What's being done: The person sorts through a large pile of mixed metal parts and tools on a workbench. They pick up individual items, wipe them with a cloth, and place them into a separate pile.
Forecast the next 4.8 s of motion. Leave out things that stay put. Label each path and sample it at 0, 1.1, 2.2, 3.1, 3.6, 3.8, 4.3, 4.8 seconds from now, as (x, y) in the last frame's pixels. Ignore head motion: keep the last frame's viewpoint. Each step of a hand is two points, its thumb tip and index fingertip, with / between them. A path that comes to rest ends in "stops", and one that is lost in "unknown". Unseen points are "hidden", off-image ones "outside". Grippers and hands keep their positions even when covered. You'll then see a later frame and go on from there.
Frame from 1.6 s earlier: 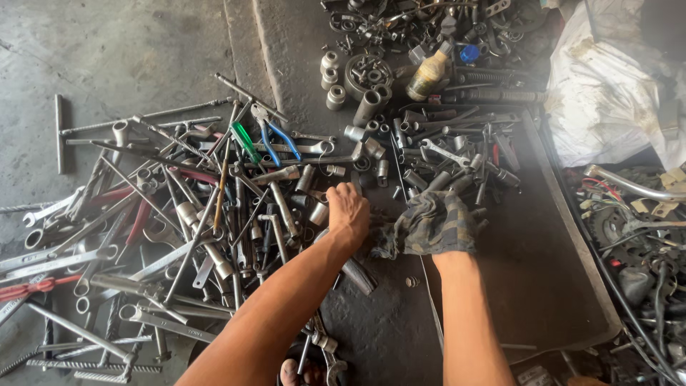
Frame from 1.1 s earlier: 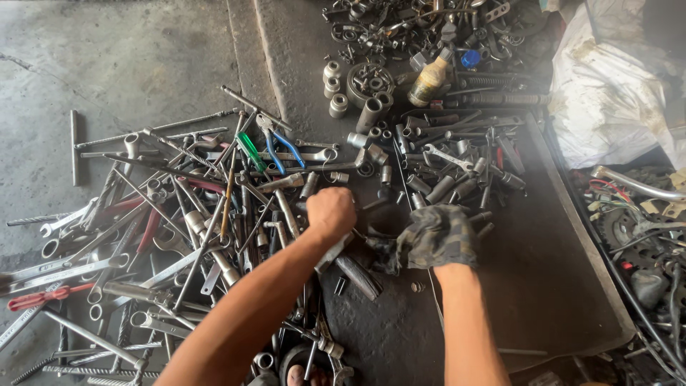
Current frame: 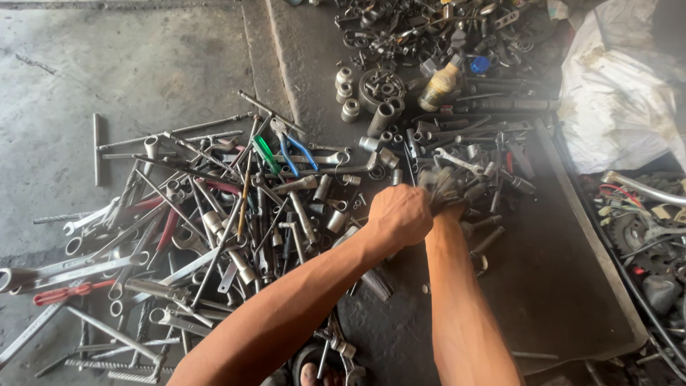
camouflage cloth rag: (442, 188) (416, 225) (443, 198) (430, 228) (453, 207) (450, 211) (453, 211) (417, 224)
left hand: (418, 209)/(416, 214) (417, 171)/(397, 180) (414, 224)/(416, 219) (413, 194)/(421, 198) (350, 211)/(349, 213) (349, 204)/(348, 208) (336, 223)/(341, 208) (405, 200)/(393, 185)
right hand: (449, 163)/(438, 159) (394, 192)/(382, 185) (438, 176)/(431, 169) (431, 191)/(419, 191) (444, 191)/(445, 188) (438, 197)/(439, 194) (430, 188)/(431, 195) (410, 194)/(394, 202)

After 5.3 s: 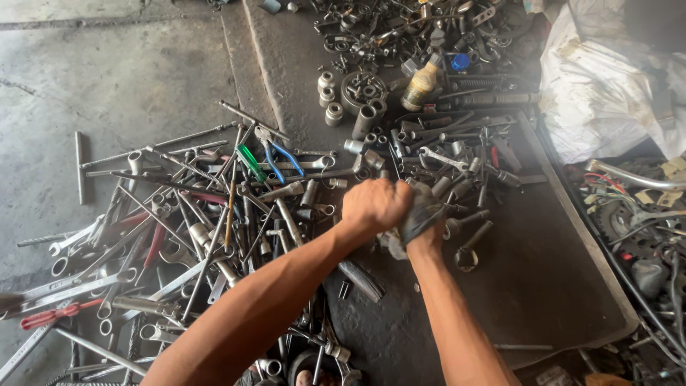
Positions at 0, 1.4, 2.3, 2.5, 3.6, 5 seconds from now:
camouflage cloth rag: (418, 218) (417, 219) (399, 236) (404, 240) (414, 242) (422, 237)
wide shiny silver socket: hidden hidden (406, 193) (392, 198) (418, 195) (418, 195)
left hand: (405, 181)/(388, 205) (402, 186)/(389, 184) (405, 186)/(383, 211) (389, 197)/(385, 207) (447, 164)/(425, 138) (356, 177)/(360, 171)
right hand: (400, 193)/(405, 193) (417, 185)/(399, 195) (413, 198)/(396, 205) (421, 206)/(405, 211) (444, 212)/(423, 208) (445, 211)/(433, 209)

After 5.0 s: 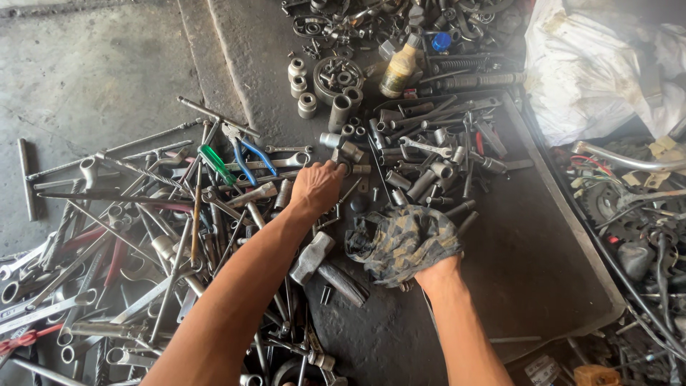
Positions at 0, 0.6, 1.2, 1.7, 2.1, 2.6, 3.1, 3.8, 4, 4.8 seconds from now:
camouflage cloth rag: (405, 243) (403, 239) (403, 240) (413, 240) (409, 237) (408, 233) (393, 236) (382, 247) (366, 261) (373, 246)
short sledge hammer: (327, 272) (327, 272) (327, 272) (327, 272) (339, 273) (365, 332) stops
left hand: (333, 179)/(337, 172) (348, 187)/(355, 159) (358, 202)/(379, 190) (326, 192)/(342, 170) (331, 270)/(314, 238) (326, 229)/(323, 218) (379, 230)/(379, 226) (379, 230)/(388, 215) (382, 206)/(385, 198) (377, 196)/(374, 201)
right hand: (429, 213)/(416, 213) (427, 208)/(416, 211) (429, 210)/(420, 210) (437, 210)/(427, 213) (432, 205)/(420, 206) (448, 205)/(428, 204) (387, 216)/(373, 216) (391, 209)/(386, 200) (390, 215)/(386, 207) (376, 222)/(376, 222)

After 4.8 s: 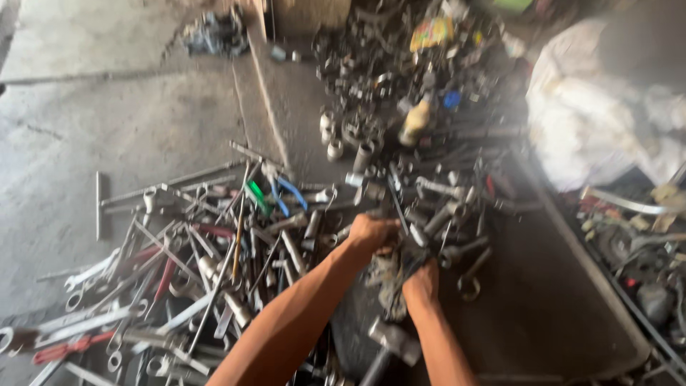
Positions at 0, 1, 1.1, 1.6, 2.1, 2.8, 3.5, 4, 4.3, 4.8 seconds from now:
camouflage cloth rag: (394, 273) (389, 289) (397, 284) (420, 270) (420, 269) (419, 275) (402, 265) (406, 251) (394, 259) (404, 264)
left hand: (399, 225)/(396, 230) (407, 200)/(407, 204) (439, 185)/(442, 187) (330, 250)/(328, 247) (347, 252)/(355, 243) (353, 246)/(354, 244) (405, 237)/(404, 234) (402, 245)/(402, 251) (385, 234)/(390, 236) (386, 244)/(384, 242)
right hand: (397, 250)/(398, 250) (405, 263)/(395, 271) (416, 255)/(401, 266) (451, 244)/(429, 239) (452, 243)/(428, 241) (445, 247)/(422, 245) (417, 229)/(413, 231) (430, 226)/(417, 226) (402, 232)/(390, 229) (417, 232)/(402, 232)

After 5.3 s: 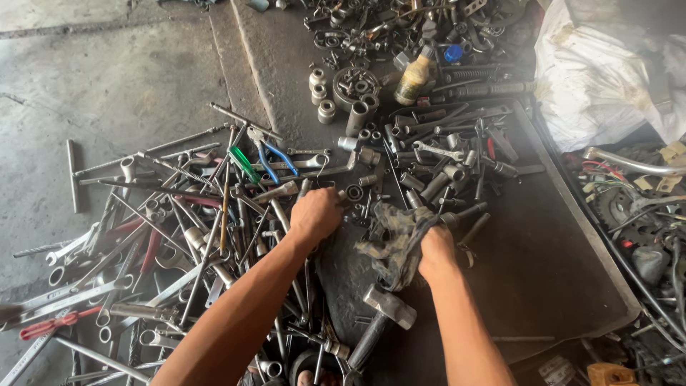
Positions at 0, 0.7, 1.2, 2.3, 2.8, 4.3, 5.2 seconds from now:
camouflage cloth rag: (399, 242) (389, 249) (378, 243) (398, 236) (424, 220) (412, 229) (383, 234)
left hand: (336, 203)/(343, 197) (359, 215)/(357, 218) (386, 201)/(375, 207) (344, 185)/(331, 188) (320, 219)/(317, 213) (331, 213)/(325, 213) (381, 202)/(389, 198)
right hand: (421, 209)/(416, 215) (405, 223)/(392, 231) (389, 215)/(381, 215) (426, 202)/(413, 202) (474, 191)/(455, 182) (440, 197)/(418, 199) (395, 209)/(387, 204)

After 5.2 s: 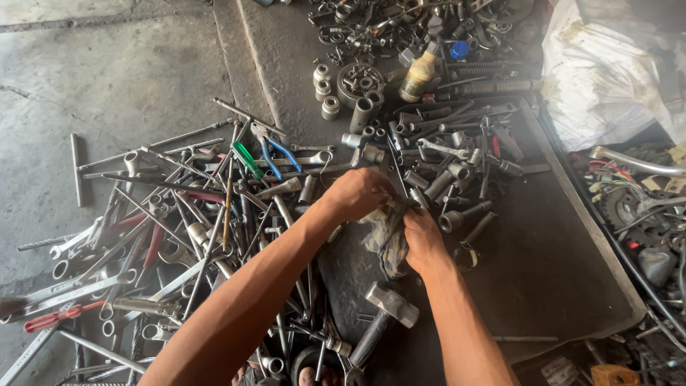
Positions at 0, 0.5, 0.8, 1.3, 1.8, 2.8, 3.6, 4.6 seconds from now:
camouflage cloth rag: (388, 231) (379, 233) (381, 230) (380, 249) (381, 252) (443, 192) (482, 163) (372, 249)
left hand: (387, 198)/(395, 194) (376, 177)/(372, 174) (363, 173)/(352, 177) (374, 209)/(377, 203) (386, 222)/(387, 219) (328, 189)/(325, 182) (330, 221)/(327, 221) (382, 209)/(385, 199)
right hand: (400, 205)/(392, 201) (396, 212)/(381, 208) (400, 205)/(386, 206) (397, 209)/(383, 204) (391, 208)/(386, 206) (503, 159)/(486, 155) (488, 167)/(476, 145) (397, 205)/(390, 207)

